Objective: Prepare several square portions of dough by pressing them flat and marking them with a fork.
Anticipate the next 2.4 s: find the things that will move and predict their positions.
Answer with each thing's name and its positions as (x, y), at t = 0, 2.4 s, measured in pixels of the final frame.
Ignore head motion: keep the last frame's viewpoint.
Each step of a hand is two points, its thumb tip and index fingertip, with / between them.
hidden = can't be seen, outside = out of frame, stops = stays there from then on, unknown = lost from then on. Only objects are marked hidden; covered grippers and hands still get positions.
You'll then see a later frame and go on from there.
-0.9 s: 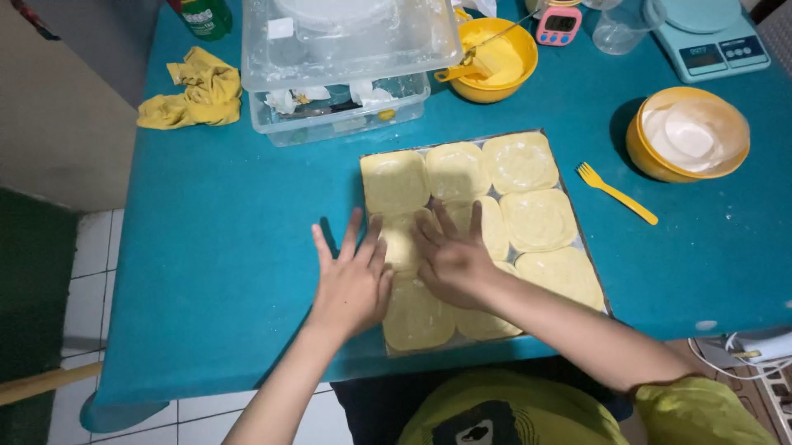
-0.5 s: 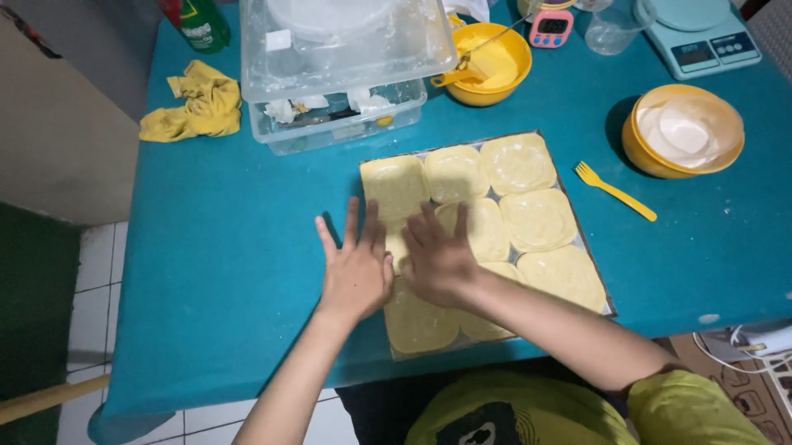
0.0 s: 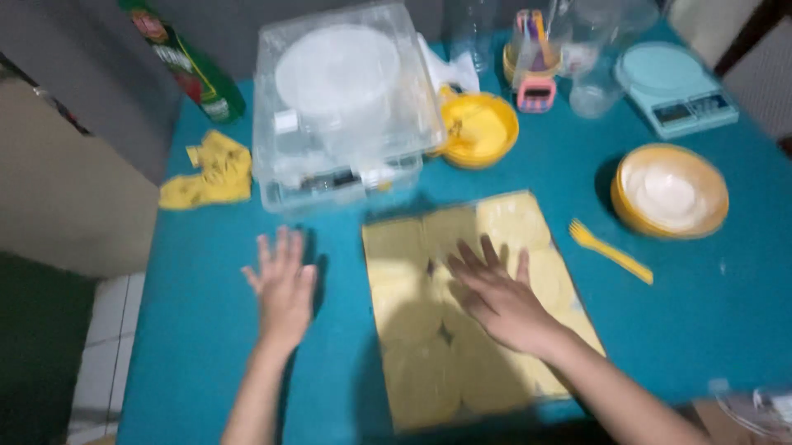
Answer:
left hand: (309, 266)/(295, 232) outside
right hand: (463, 303)/(448, 264) (253, 111)/(242, 105)

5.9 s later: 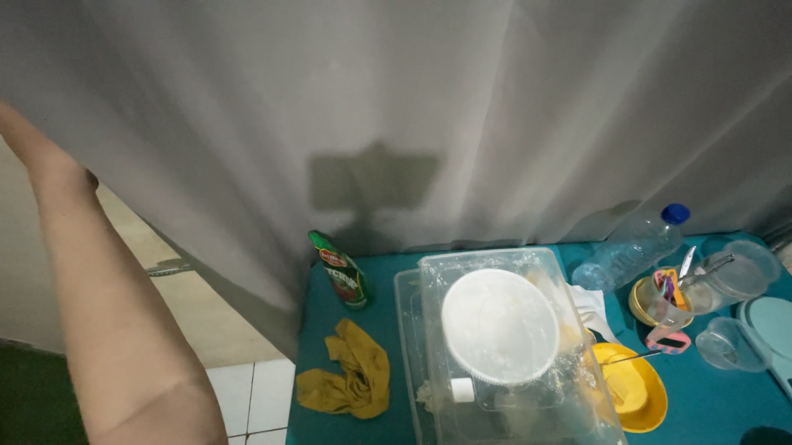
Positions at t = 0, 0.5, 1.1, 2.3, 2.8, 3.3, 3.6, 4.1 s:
gray curtain: (415, 124) (415, 124) (459, 125) outside stops
left hand: (39, 79)/(43, 64) (8, 107)/outside (100, 124)/outside outside unknown

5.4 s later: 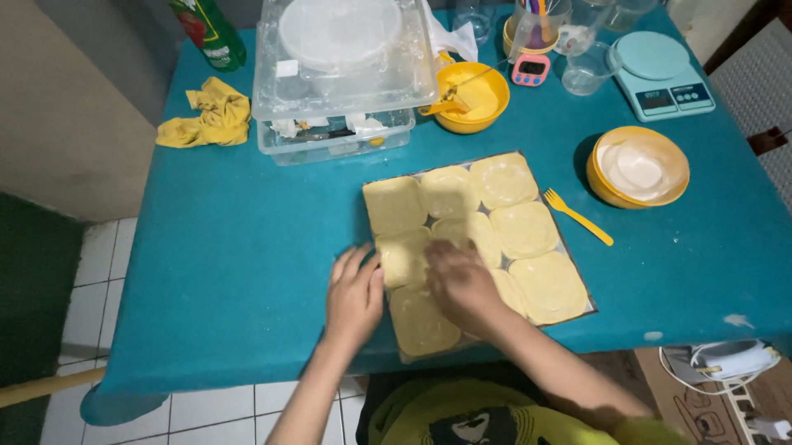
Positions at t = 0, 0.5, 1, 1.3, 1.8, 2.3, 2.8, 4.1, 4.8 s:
left hand: (379, 272)/(377, 255) (378, 242)/(375, 232) (387, 270)/(380, 246) (391, 295)/(383, 263) (383, 297)/(375, 262) (365, 297)/(356, 260) (387, 282)/(389, 249) (391, 306)/(386, 268) (435, 277)/(418, 232)
right hand: (442, 273)/(439, 255) (423, 229)/(418, 223) (420, 268)/(415, 242) (411, 291)/(419, 251) (396, 288)/(398, 253) (376, 280)/(379, 243) (401, 274)/(398, 245) (396, 298)/(394, 265) (446, 268)/(442, 229)

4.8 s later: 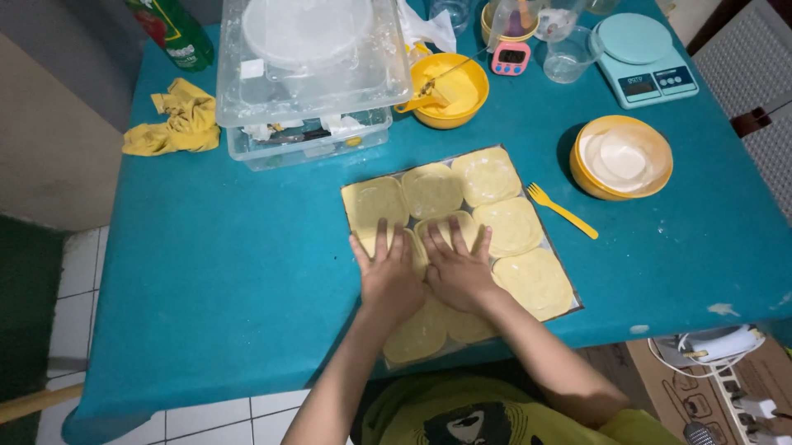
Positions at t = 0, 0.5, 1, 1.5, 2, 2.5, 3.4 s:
left hand: (422, 278)/(402, 232) (420, 285)/(409, 243) (389, 316)/(379, 275) (376, 305)/(363, 261) (348, 301)/(335, 249) (361, 286)/(351, 232) (376, 302)/(372, 259)
right hand: (432, 267)/(427, 228) (427, 281)/(427, 243) (419, 295)/(412, 261) (384, 296)/(386, 264) (365, 286)/(363, 248) (373, 305)/(371, 266) (399, 279)/(400, 243)

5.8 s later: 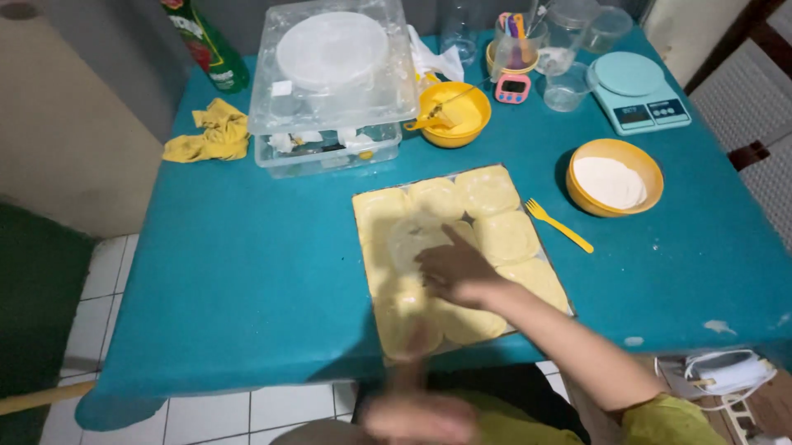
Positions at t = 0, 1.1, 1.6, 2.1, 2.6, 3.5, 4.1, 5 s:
yellow plastic fork: (559, 226) (559, 226) (559, 226) (559, 226) (560, 238) (499, 241) (405, 273) (406, 259)
clear round plastic cup: (421, 247) (395, 262) (398, 267) (608, 176) (615, 187) stops
right hand: (429, 285)/(428, 280) (407, 288)/(404, 285) (410, 296)/(399, 288) (596, 187)/(611, 166) (538, 231)/(534, 220) (506, 266)/(494, 238) (406, 277)/(401, 264) (413, 268)/(406, 260)

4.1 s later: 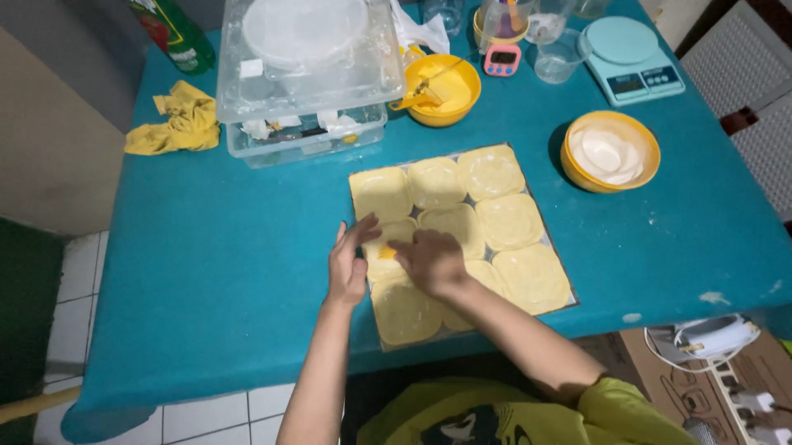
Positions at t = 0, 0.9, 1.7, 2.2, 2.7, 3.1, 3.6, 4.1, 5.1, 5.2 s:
yellow plastic fork: (396, 252) (397, 238) (419, 237) (423, 243) (428, 220) (565, 176) (561, 191) (568, 189) stops
right hand: (397, 256)/(392, 242) (404, 246)/(397, 239) (423, 240)/(416, 229) (428, 244)/(422, 233) (435, 223)/(428, 214) (563, 183)/(566, 170) (562, 200)/(563, 184) (569, 190)/(570, 188) stops

